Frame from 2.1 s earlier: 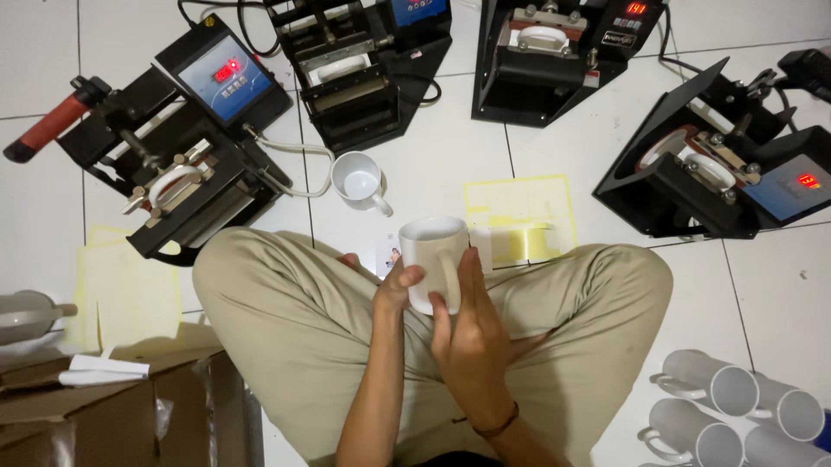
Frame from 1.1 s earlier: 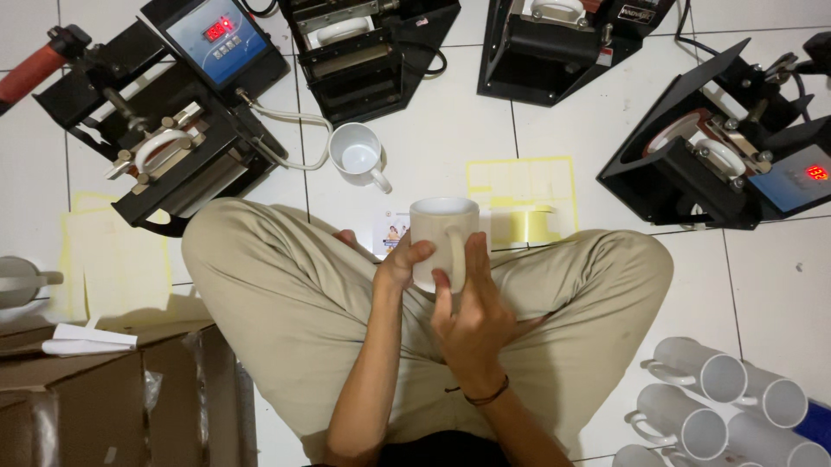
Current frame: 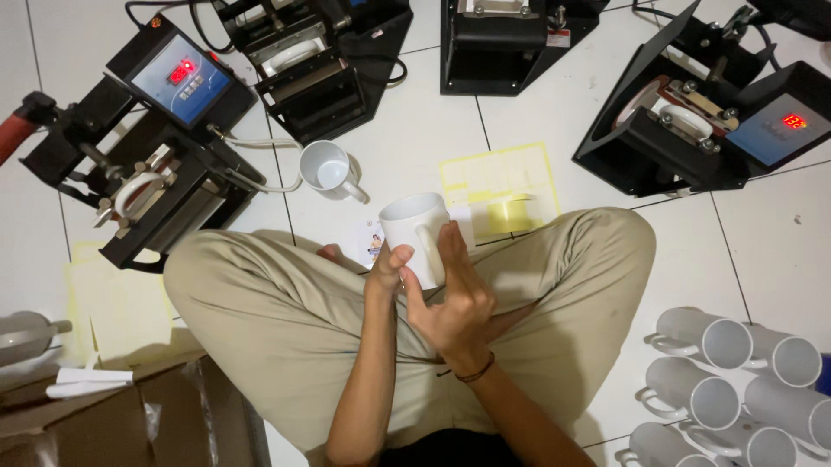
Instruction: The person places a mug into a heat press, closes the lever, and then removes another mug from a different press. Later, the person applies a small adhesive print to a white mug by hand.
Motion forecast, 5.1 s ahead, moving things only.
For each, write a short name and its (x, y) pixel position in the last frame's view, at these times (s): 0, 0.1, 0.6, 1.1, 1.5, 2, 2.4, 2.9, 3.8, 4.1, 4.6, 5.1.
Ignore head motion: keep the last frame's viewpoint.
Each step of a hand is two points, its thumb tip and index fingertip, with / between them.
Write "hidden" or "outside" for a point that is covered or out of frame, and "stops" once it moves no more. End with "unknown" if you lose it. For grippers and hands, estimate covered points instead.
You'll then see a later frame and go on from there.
white ceramic mug: (418, 237) (418, 239) (428, 226) (411, 219) (411, 216) stops
yellow sticker sheet: (500, 191) (500, 191) (500, 191) (500, 191) (500, 191) (492, 182) (475, 172) (472, 170) (469, 166) (475, 168) (469, 168) (468, 168)
left hand: (424, 257)/(431, 225) (423, 256)/(432, 226) (421, 243)/(433, 224) (436, 252)/(405, 218) (436, 248)/(409, 217) (428, 241)/(407, 210) (429, 243)/(408, 211) (431, 244)/(411, 212) stops
right hand: (404, 274)/(445, 237) (405, 275)/(445, 238) (440, 247)/(457, 214) (434, 260)/(447, 223) (488, 224)/(516, 213) (485, 215)/(510, 200) (482, 204)/(508, 193) (490, 207)/(502, 196) (472, 210)/(489, 201) (480, 210)/(488, 194) (484, 199)/(486, 195) (495, 193)/(499, 184)

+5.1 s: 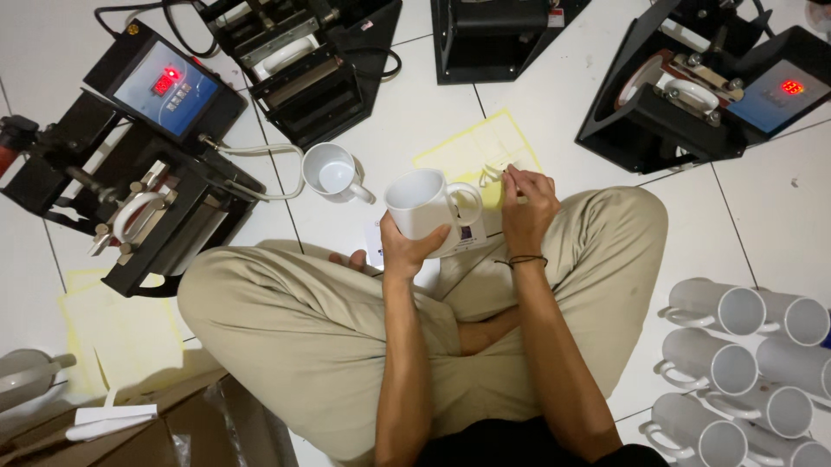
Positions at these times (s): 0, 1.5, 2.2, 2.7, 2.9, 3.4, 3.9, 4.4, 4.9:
white ceramic mug: (421, 210) (409, 209) (410, 208) (411, 204) (413, 205) (408, 202) (410, 202) (414, 205) (399, 205)
left hand: (451, 236)/(426, 213) (440, 225)/(419, 209) (445, 229)/(422, 207) (446, 230)/(422, 210) (449, 230)/(423, 210) (444, 232)/(418, 211) (447, 230)/(419, 207) (456, 229)/(425, 205) (437, 220)/(391, 204)
right hand: (507, 181)/(511, 171) (457, 233)/(456, 221) (446, 223)/(452, 188) (441, 221)/(452, 186) (442, 222)/(455, 187) (439, 220)/(483, 176) (441, 222)/(465, 189) (448, 214)/(463, 195) (512, 181)/(499, 167)

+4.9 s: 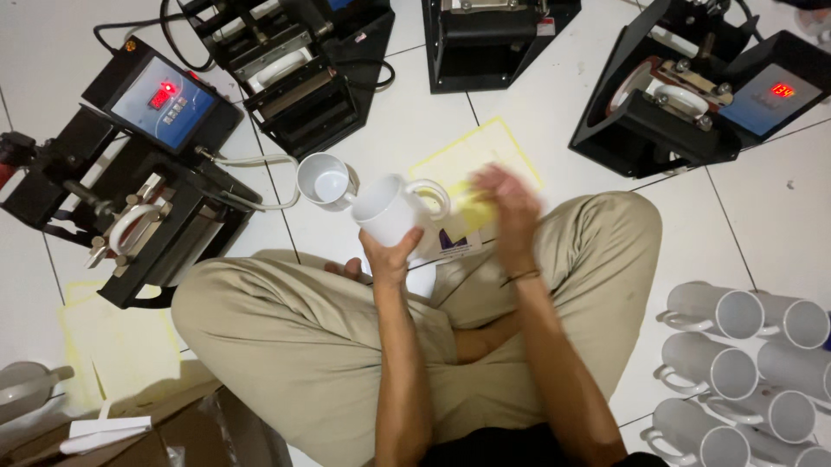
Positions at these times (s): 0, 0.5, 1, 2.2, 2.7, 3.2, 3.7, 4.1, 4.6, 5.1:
white ceramic mug: (391, 215) (389, 215) (393, 212) (395, 213) (393, 213) (314, 337) (285, 429) (309, 420) (317, 396) (345, 387)
yellow sticker sheet: (475, 169) (475, 165) (482, 149) (479, 152) (489, 157) stops
left hand: (428, 230)/(383, 214) (432, 226)/(387, 211) (432, 233)/(395, 211) (437, 233)/(393, 211) (436, 232)/(393, 213) (353, 424)/(330, 275) (276, 390)/(326, 353) (313, 370)/(354, 345) (356, 374)/(360, 321) (382, 464)/(367, 311)
right hand: (501, 190)/(488, 176) (460, 223)/(473, 203) (453, 203)/(474, 184) (462, 197)/(467, 195) (465, 222)/(465, 214) (471, 294)/(476, 291) (333, 411)/(331, 415) (349, 426)/(345, 383) (354, 367)/(368, 355) (409, 348)/(408, 331)

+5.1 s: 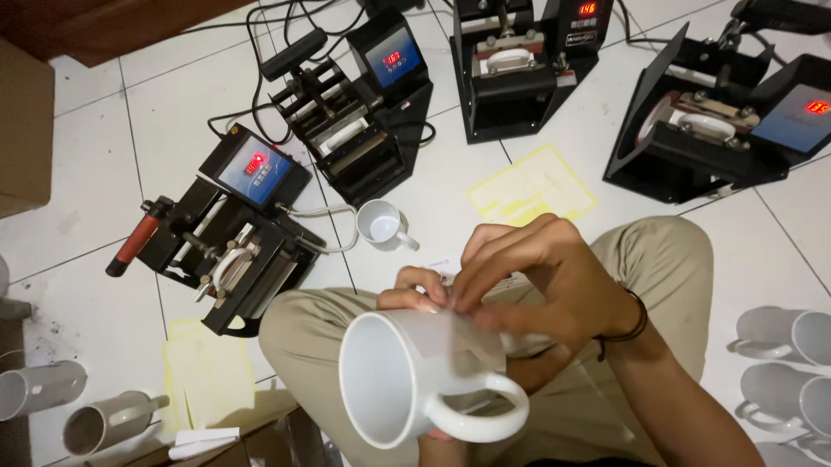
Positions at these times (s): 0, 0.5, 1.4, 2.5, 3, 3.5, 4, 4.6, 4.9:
white ceramic mug: (415, 372) (426, 376) (530, 300) (539, 287) (540, 290) (496, 259) (415, 195) (405, 188) (405, 188)
left hand: (449, 431)/(429, 315) (462, 423)/(439, 323) (536, 341)/(518, 264) (551, 327)/(541, 266) (542, 335)/(535, 278) (498, 312)/(491, 241) (369, 213)/(357, 206) (388, 210)/(384, 205) (407, 220)/(404, 213)
right hand: (466, 332)/(464, 319) (454, 331)/(481, 319) (567, 304)/(577, 302) (558, 273)/(569, 286) (563, 276)/(586, 293) (517, 252)/(537, 265) (434, 197)/(444, 215) (461, 267)/(459, 248) (471, 302)/(453, 260)

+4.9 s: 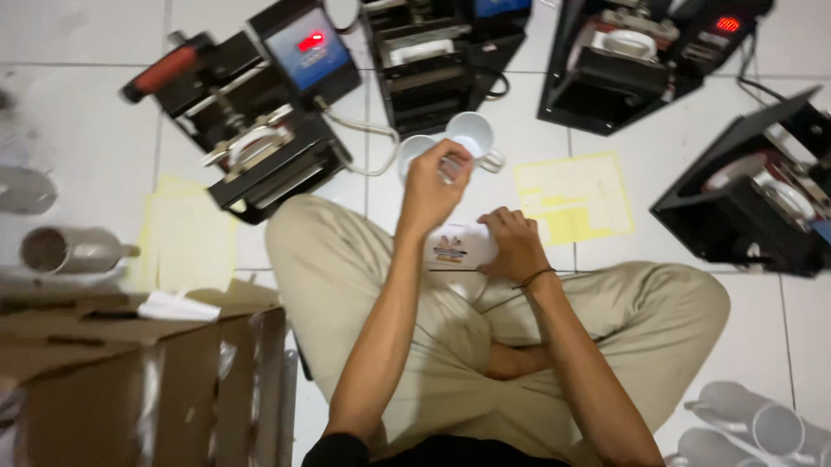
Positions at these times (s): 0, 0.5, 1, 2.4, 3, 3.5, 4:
white ceramic mug: hidden outside outside outside hidden (141, 460) (353, 280)
clear plastic mug wrapper: hidden hidden hidden outside hidden (199, 380) (346, 264)
left hand: (471, 173)/(473, 165) (257, 334)/(224, 314) outside outside outside outside outside
right hand: (483, 277)/(484, 230) (357, 232)/(355, 196) outside outside unknown

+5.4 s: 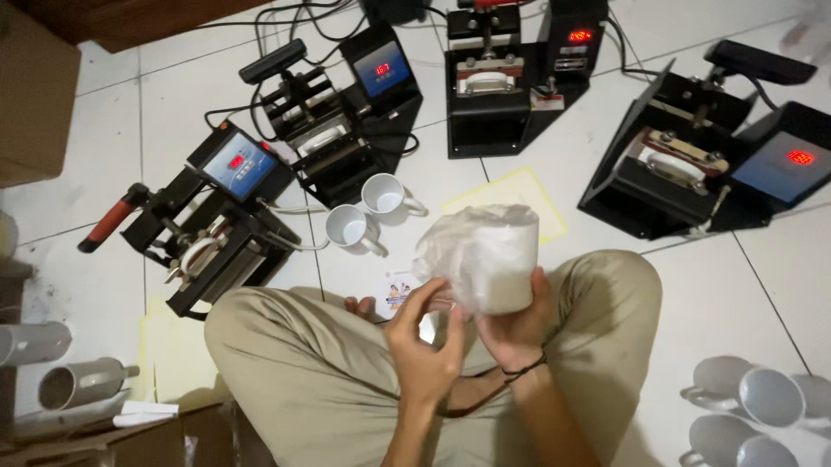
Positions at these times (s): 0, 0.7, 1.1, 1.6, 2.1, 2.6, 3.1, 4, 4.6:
white ceramic mug: (496, 259) (374, 293) (283, 379) outside (344, 289) (574, 271) (562, 270) (523, 317) (455, 264)
clear plastic mug wrapper: (474, 254) (512, 267) outside outside hidden hidden hidden hidden hidden
printed transfer paper with portrait: (403, 292) (403, 292) (403, 292) (403, 292) (403, 292) (403, 292) (437, 289) (426, 262) (421, 264)
left hand: (456, 314)/(447, 292) (330, 329)/(313, 307) unknown
right hand: (537, 279)/(504, 257) (487, 297)/(492, 298) outside outside (333, 367)/(342, 386) (580, 298)/(569, 285) (564, 292)/(563, 283) (557, 304)/(546, 294) (464, 301)/(484, 278)

